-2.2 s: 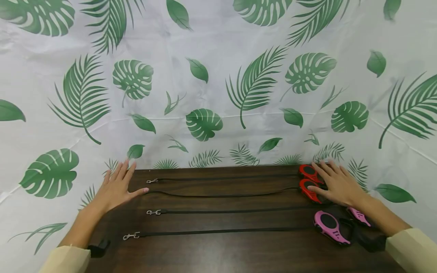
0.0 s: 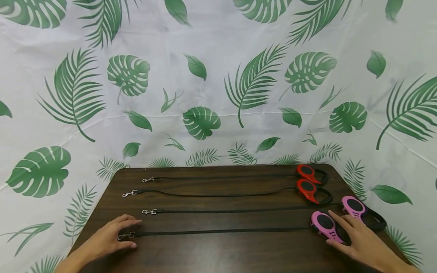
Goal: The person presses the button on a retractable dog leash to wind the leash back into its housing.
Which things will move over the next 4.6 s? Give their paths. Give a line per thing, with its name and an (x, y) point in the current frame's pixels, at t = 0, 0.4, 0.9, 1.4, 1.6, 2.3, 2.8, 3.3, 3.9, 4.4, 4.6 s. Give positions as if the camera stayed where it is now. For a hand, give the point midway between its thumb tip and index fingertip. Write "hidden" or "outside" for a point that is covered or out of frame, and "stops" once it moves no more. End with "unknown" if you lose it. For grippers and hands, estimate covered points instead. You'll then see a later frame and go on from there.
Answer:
pink retractable dog leash: (328, 226) (328, 226) (328, 226) (328, 226) (328, 226) (329, 224) (328, 216) (326, 210) (324, 213) (325, 208) (326, 205)
left hand: (142, 233) (144, 234) (142, 236) (142, 236) (141, 237) (139, 235) (141, 234) (140, 233) (136, 227) (134, 216) (132, 211)
right hand: (329, 228) (327, 229) (327, 230) (327, 230) (327, 230) (328, 228) (327, 216) (325, 208) (323, 207) (328, 199) (330, 195)

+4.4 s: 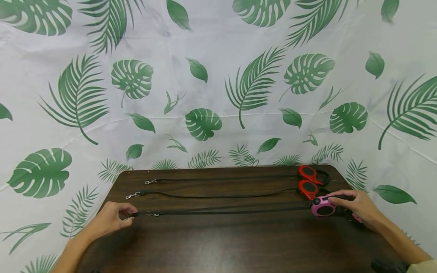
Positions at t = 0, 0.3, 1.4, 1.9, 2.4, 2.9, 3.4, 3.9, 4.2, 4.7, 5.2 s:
pink retractable dog leash: (328, 206) (329, 203) (327, 194) (326, 193) (325, 192) (321, 193) (317, 193) (310, 191) (305, 190) (298, 190) (293, 192)
left hand: (137, 217) (136, 212) (135, 197) (134, 197) (133, 197) (135, 196) (141, 198) (148, 195) (152, 193) (159, 191) (165, 191)
right hand: (331, 197) (332, 194) (336, 182) unknown

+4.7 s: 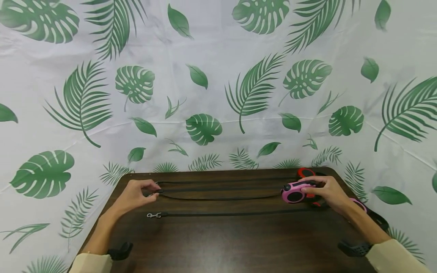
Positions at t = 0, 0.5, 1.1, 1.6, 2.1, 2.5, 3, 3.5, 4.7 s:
pink retractable dog leash: (298, 193) (293, 195) (287, 197) (280, 197) (274, 198) (270, 199) (263, 199) (257, 200) (243, 199)
left hand: (161, 193) (166, 194) (170, 194) (177, 195) (184, 196) (189, 196) (195, 196) (200, 197) (214, 197)
right hand: (303, 185) (297, 187) (291, 189) (284, 191) (278, 191) (273, 192) (267, 193) (261, 193) (247, 193)

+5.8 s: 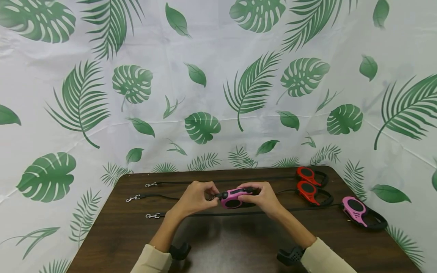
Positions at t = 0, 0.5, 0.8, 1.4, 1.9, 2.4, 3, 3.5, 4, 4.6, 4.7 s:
pink retractable dog leash: (238, 199) (237, 199) (236, 201) (232, 209) (221, 220) (216, 229) (214, 231) stops
left hand: (219, 198) (220, 199) (222, 201) (224, 208) (216, 216) (210, 223) (207, 226) (207, 228) (207, 227) (196, 213) (193, 212)
right hand: (240, 193) (239, 194) (239, 195) (233, 201) (224, 210) (220, 219) (220, 221) (221, 222) (223, 222) (242, 215) (247, 214)

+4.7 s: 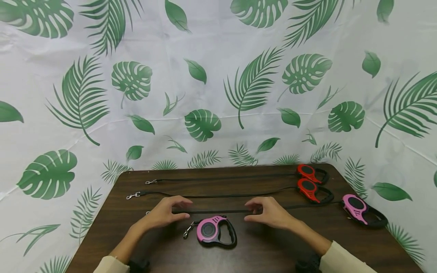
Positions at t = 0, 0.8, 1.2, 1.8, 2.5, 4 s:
left hand: (193, 210) (165, 208) (157, 208) (155, 210) (159, 208) (164, 211)
right hand: (247, 212) (297, 205) (321, 205) (348, 211) (357, 214) (357, 213)

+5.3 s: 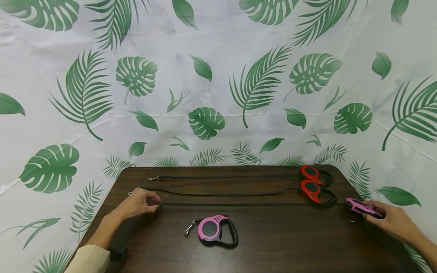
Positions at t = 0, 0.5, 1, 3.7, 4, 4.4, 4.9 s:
pink retractable dog leash: (365, 209) (364, 205) (362, 206) (360, 200) (359, 199) (355, 198) (349, 197)
left hand: (161, 205) (158, 201) (153, 199) (143, 195) (143, 195) (144, 195) (148, 195)
right hand: (365, 210) (366, 203) (367, 200) unknown

